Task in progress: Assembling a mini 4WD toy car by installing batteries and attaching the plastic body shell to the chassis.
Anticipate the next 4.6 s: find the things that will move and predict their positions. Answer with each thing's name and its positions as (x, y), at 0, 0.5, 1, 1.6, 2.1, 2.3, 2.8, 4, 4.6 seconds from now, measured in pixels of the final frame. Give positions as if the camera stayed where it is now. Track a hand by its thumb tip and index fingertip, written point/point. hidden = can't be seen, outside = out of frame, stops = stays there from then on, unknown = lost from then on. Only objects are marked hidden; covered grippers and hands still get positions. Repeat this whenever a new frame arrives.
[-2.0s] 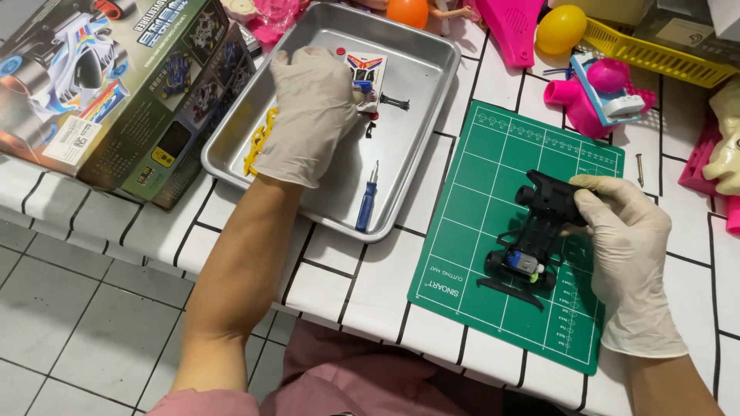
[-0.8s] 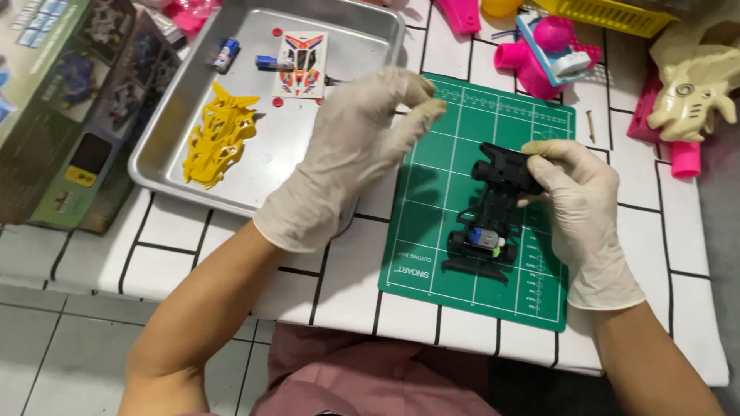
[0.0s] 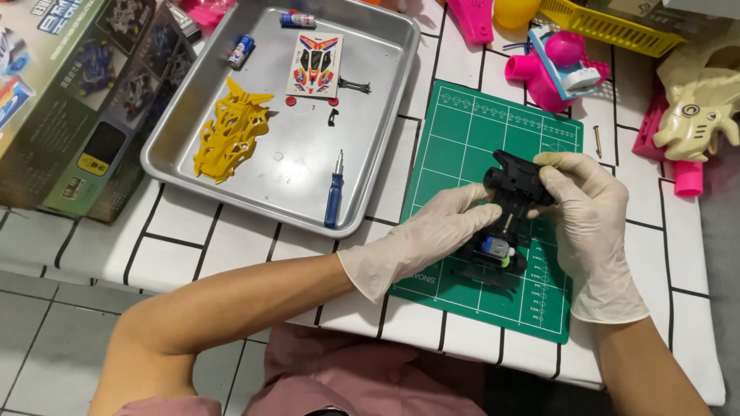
black toy car chassis: (506, 216) (497, 213) (499, 212) (489, 219) (486, 219) (493, 224) (494, 230) (482, 222) (481, 221)
long black plastic bracket: (354, 86) (354, 86) (354, 86) (411, 129) (478, 179) hidden hidden hidden hidden
left hand: (497, 209)/(516, 202) (485, 195)/(503, 200) (434, 125)/(439, 91) (350, 99)/(355, 99) (474, 171)/(469, 175) (490, 232)/(514, 210) (486, 221)/(507, 215) (464, 209)/(477, 201) (470, 216)/(475, 199)
right hand: (543, 171)/(537, 163) (536, 166)/(525, 157) (531, 165)/(530, 160) (524, 169)/(519, 162) (523, 171)/(513, 166) (525, 171)/(511, 168) (522, 171)/(512, 155) (493, 220)/(497, 186) (488, 219)/(496, 185)

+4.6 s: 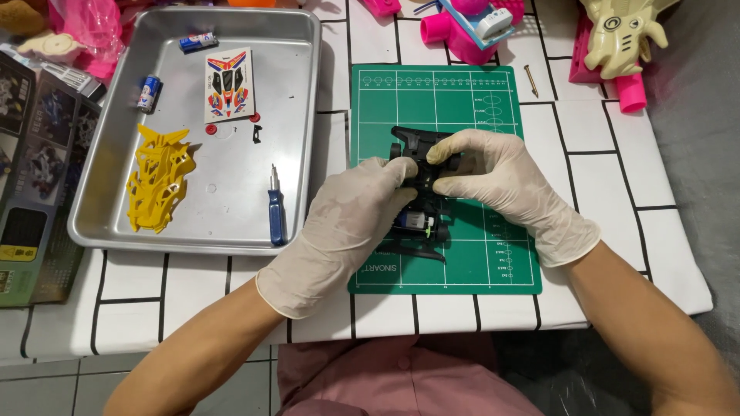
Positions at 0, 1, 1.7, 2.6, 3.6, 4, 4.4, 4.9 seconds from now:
left hand: (412, 192)/(412, 174) (410, 184)/(396, 138) (411, 179)/(390, 139) (423, 186)/(402, 147) (415, 178)/(400, 145) (415, 181)/(403, 142) (320, 97)/(307, 109) (205, 122)/(152, 93)
right hand: (430, 190)/(429, 155) (431, 187)/(435, 153) (438, 178)/(438, 148) (433, 166)/(446, 147) (429, 172)/(439, 145) (427, 180)/(441, 143) (438, 173)/(442, 141) (444, 160)/(439, 140)

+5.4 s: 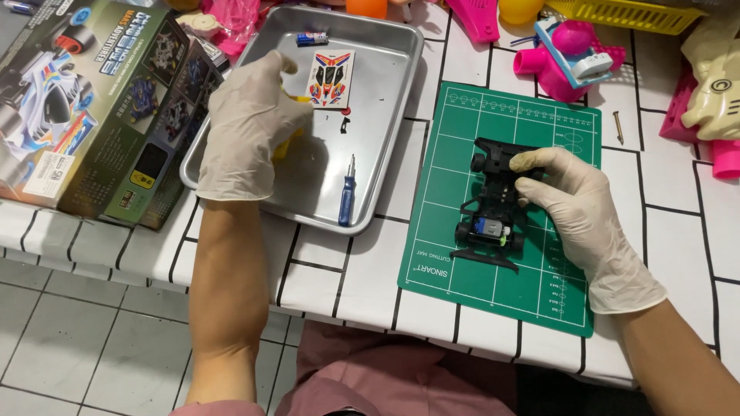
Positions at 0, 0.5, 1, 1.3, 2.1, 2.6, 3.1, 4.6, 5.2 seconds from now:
black toy car chassis: (495, 203) (495, 205) (491, 197) (488, 191) (488, 194) (486, 195) (474, 195) (468, 200) (472, 192)
yellow car body shell: (286, 131) (413, 114) (514, 153) (534, 191) (530, 188) (513, 191) (499, 184) (481, 195) (482, 178)
left hand: (300, 110)/(294, 70) (406, 133)/(428, 65) (492, 224)/(556, 239) (528, 285)/(552, 287) (494, 168)/(484, 148) (494, 185)/(487, 163) (483, 172)/(484, 155) (468, 154)/(474, 169) (490, 182)/(494, 167)
right hand: (518, 187)/(516, 166) (517, 187)/(514, 169) (527, 183)/(523, 147) (566, 156)/(528, 145) (541, 173)/(536, 134) (519, 180)/(536, 134) (497, 241)/(508, 149) (476, 246)/(480, 192) (489, 234)/(503, 190)

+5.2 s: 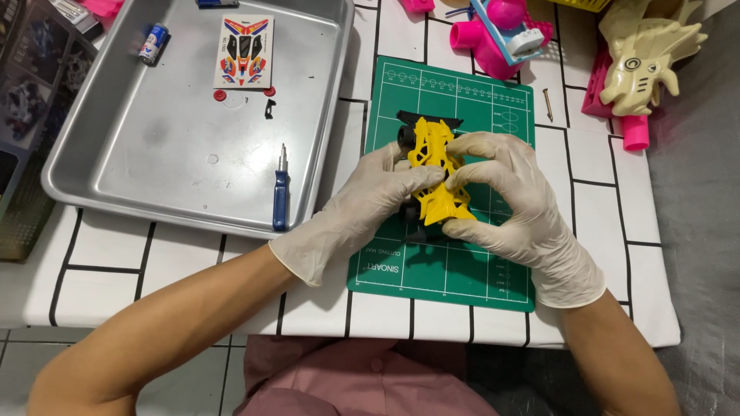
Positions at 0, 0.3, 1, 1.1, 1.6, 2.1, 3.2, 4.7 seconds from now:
black toy car chassis: (423, 181) (422, 179) (423, 181) (424, 180) (428, 176) (437, 163) (467, 174) (493, 148)
yellow car body shell: (436, 171) (434, 169) (436, 169) (437, 169) (437, 166) (439, 163) (467, 177) (495, 145)
left hand: (442, 171)/(442, 152) (435, 161)/(438, 154) (437, 163)/(437, 155) (439, 165)/(438, 155) (441, 168)/(438, 156) (444, 170)/(442, 150) (464, 188)/(449, 156) (429, 202)/(442, 196)
right hand: (444, 227)/(455, 179) (450, 218)/(452, 175) (439, 212)/(451, 178) (440, 211)/(451, 179) (433, 211)/(446, 179) (485, 177)/(503, 136) (464, 184)/(474, 123) (501, 145)/(511, 106)

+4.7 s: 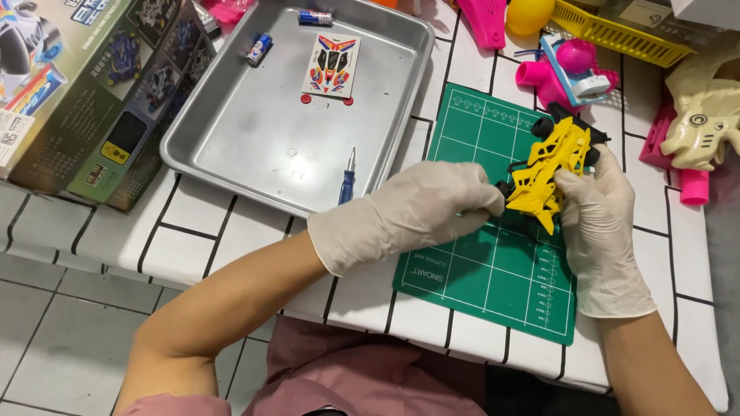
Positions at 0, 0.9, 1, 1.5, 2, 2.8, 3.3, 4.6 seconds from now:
black toy car chassis: (548, 173) (538, 174) (537, 173) (531, 174) (531, 174) (537, 176) (542, 175) (558, 168)
yellow car body shell: (550, 171) (542, 168) (541, 168) (536, 168) (534, 170) (539, 170) (544, 168) (559, 164)
left hand: (480, 214)/(495, 210) (503, 221)/(530, 211) (506, 224)/(529, 214) (517, 223)/(530, 211) (516, 221)/(533, 214) (506, 210)/(533, 203) (515, 189)/(526, 190) (521, 171)/(522, 168)
right hand: (558, 171)/(571, 137) (554, 165)/(561, 141) (553, 165)/(559, 141) (550, 164)/(547, 143) (547, 165)/(548, 143) (554, 162)/(558, 145) (558, 164)/(561, 150) (573, 171)/(578, 153)

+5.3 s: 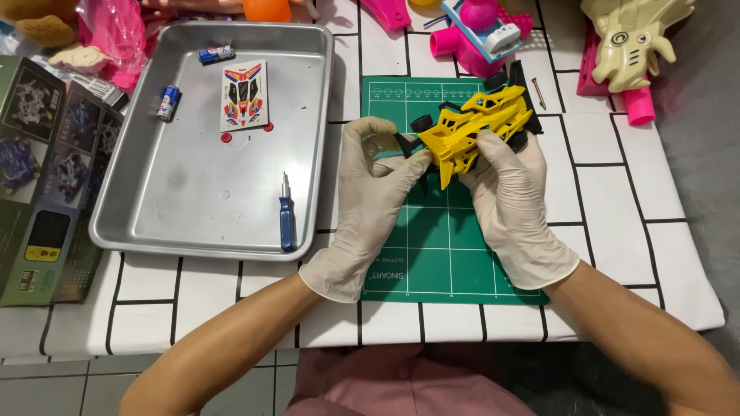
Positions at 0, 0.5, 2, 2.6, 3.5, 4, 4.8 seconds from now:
black toy car chassis: (474, 132) (472, 132) (441, 170) (440, 188) (436, 194) stops
yellow car body shell: (474, 131) (471, 133) (442, 164) (441, 182) stops
small red roller: (225, 138) (225, 138) (225, 138) (225, 138) (225, 138) (289, 174) (403, 239)
left hand: (430, 156)/(393, 131) (424, 156)/(387, 134) (432, 182)/(404, 122) (434, 199)/(423, 139) (217, 124)/(218, 124) (227, 137)/(226, 130) (394, 238)/(413, 222)
right hand: (479, 132)/(498, 113) (475, 135)/(499, 115) (441, 169)/(474, 105) (436, 187)/(457, 118) (447, 183)/(446, 143) stops

